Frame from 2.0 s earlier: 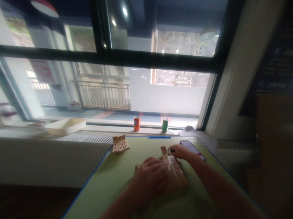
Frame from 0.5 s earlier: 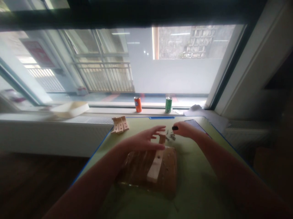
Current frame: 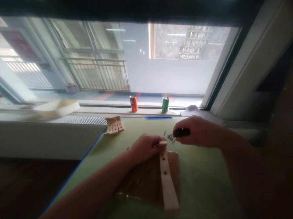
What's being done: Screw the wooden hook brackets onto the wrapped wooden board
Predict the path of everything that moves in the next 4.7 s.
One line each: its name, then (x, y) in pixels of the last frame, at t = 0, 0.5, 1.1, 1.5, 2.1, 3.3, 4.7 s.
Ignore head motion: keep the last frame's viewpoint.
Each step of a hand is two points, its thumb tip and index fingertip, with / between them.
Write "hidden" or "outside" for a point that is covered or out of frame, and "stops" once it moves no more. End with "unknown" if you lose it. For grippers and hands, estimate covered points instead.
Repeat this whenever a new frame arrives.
black-handled screwdriver: (182, 132) (184, 143) (179, 138) (173, 146) (170, 151) (171, 147) (199, 130)
wooden hook bracket: (166, 173) (172, 175) (174, 165) (174, 168) (171, 170) (175, 169) (170, 167)
left hand: (165, 147)/(164, 146) (170, 152)/(172, 153) (169, 142)/(166, 146) (168, 144)/(168, 147) (168, 145)/(169, 147) (167, 142)/(163, 141) (174, 157)/(175, 154)
right hand: (180, 139)/(177, 139) (185, 148)/(186, 149) (178, 143)/(179, 144) (174, 147)/(175, 148) (174, 152)/(173, 153) (173, 150)/(173, 154) (193, 119)/(207, 133)

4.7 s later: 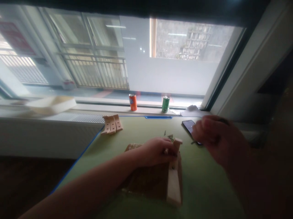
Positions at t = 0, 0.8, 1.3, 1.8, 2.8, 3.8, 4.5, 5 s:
black-handled screwdriver: (207, 133) (198, 150) (196, 150) (194, 150) (193, 150) (187, 145) (185, 143) (184, 145)
wooden hook bracket: (174, 172) (175, 173) (175, 175) (176, 177) (176, 178) (176, 178) (175, 178) (174, 176)
left hand: (176, 160)/(177, 157) (175, 163)/(177, 157) (176, 165)/(175, 159) (177, 168)/(177, 159) (177, 167)/(174, 159) (176, 165)/(173, 159) (174, 165)/(177, 159) (175, 163)/(177, 161)
right hand: (202, 120)/(216, 136) (204, 146)/(212, 159) (207, 146)/(215, 160) (206, 146)/(214, 159) (203, 139)/(211, 152) (189, 136)/(201, 144) (179, 138)/(191, 147) (181, 138)/(193, 147)

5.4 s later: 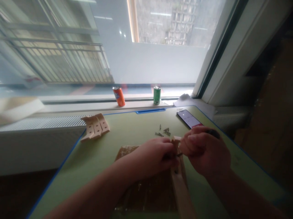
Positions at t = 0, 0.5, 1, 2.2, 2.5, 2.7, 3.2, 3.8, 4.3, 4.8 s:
black-handled screwdriver: (193, 146) (193, 143) (192, 142) (197, 135) (198, 132) (201, 136) (201, 138) (201, 144) (198, 147) (202, 151)
wooden hook bracket: (178, 179) (179, 179) (179, 177) (188, 186) (201, 199) (201, 199) (195, 201) (180, 181) (182, 184) (182, 184)
left hand: (177, 163)/(179, 159) (177, 162)/(177, 158) (178, 163)/(177, 158) (178, 151)/(172, 150) (226, 118)/(202, 113) (224, 120)/(207, 116) (199, 147)/(204, 133) (178, 148)/(180, 145) (181, 148)/(182, 148) (183, 149)/(184, 147)
right hand: (188, 139)/(207, 150) (191, 133)/(207, 142) (192, 134)/(207, 144) (207, 127)/(198, 114) (202, 126)/(197, 115) (202, 129)/(198, 114) (207, 136)/(213, 120) (204, 142)/(209, 123) (205, 147)/(205, 130) (210, 151)/(207, 129)

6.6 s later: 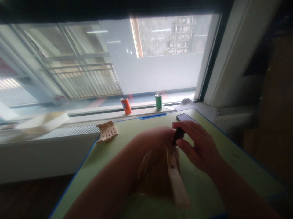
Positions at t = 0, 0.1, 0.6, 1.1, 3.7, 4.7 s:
black-handled screwdriver: (177, 137) (177, 136) (180, 133) (177, 139) (181, 119) (189, 117)
wooden hook bracket: (174, 172) (173, 172) (174, 172) (175, 173) (183, 147) (176, 146)
plastic-wrapped wooden board: (157, 173) (157, 173) (157, 173) (157, 173) (164, 154) (163, 152)
left hand: (176, 146)/(177, 145) (175, 146)/(176, 146) (176, 146)/(175, 145) (174, 149)/(174, 146) (175, 135)/(171, 135) (177, 133)/(176, 134)
right hand: (179, 142)/(174, 128) (182, 137)/(174, 122) (187, 129)/(179, 116) (179, 139)/(177, 122) (180, 120)/(180, 110) (183, 121)/(187, 119)

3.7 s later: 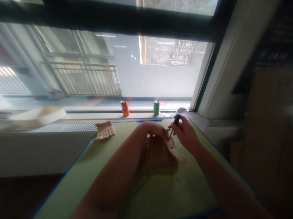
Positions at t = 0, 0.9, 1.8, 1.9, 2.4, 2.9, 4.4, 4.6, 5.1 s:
black-handled screwdriver: (174, 125) (181, 124) (178, 126) (178, 125) (178, 129) (179, 127) (167, 120) (170, 122) (170, 123)
wooden hook bracket: (174, 151) (168, 149) (170, 151) (170, 152) (171, 152) (170, 151) (169, 146) stops
left hand: (168, 139)/(165, 139) (170, 138)/(170, 139) (171, 138)/(173, 135) (170, 138)/(173, 135) (168, 138)/(173, 136) (168, 137)/(173, 129) (174, 115)/(166, 117) (176, 117)/(179, 114) (174, 118)/(171, 115)
right hand: (173, 126)/(174, 118) (176, 128)/(179, 126) (175, 129)/(175, 120) (176, 129)/(184, 113) (185, 125)/(184, 118) (184, 127)/(185, 118) (167, 126)/(168, 127) (172, 126)/(169, 126) (170, 128)/(171, 127)

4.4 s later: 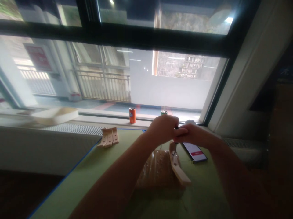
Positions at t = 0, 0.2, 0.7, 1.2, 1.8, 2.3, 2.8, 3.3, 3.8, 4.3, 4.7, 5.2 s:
black-handled screwdriver: (177, 135) (180, 137) (180, 138) (180, 141) (179, 141) (178, 142) (178, 142) (184, 142) (183, 137) (183, 138) stops
left hand: (185, 130)/(175, 131) (188, 133)/(191, 130) (185, 133)/(182, 130) (191, 132)/(186, 133) (191, 130)/(182, 131) (186, 129)/(182, 127) (184, 133)/(187, 136) (186, 136)/(195, 133) (189, 130)/(194, 128) (191, 134)/(190, 128) (189, 132)/(192, 129) (189, 136)/(185, 131)
right hand: (177, 142)/(178, 143) (182, 143)/(179, 142) (180, 144)/(180, 143) (183, 145)/(180, 142) (181, 143)/(180, 143) (180, 147)/(176, 144) (181, 145)/(177, 143) (181, 147)/(178, 143) (179, 149)/(174, 145) (176, 149)/(178, 150) (177, 149)/(174, 146) (175, 150)/(179, 153)

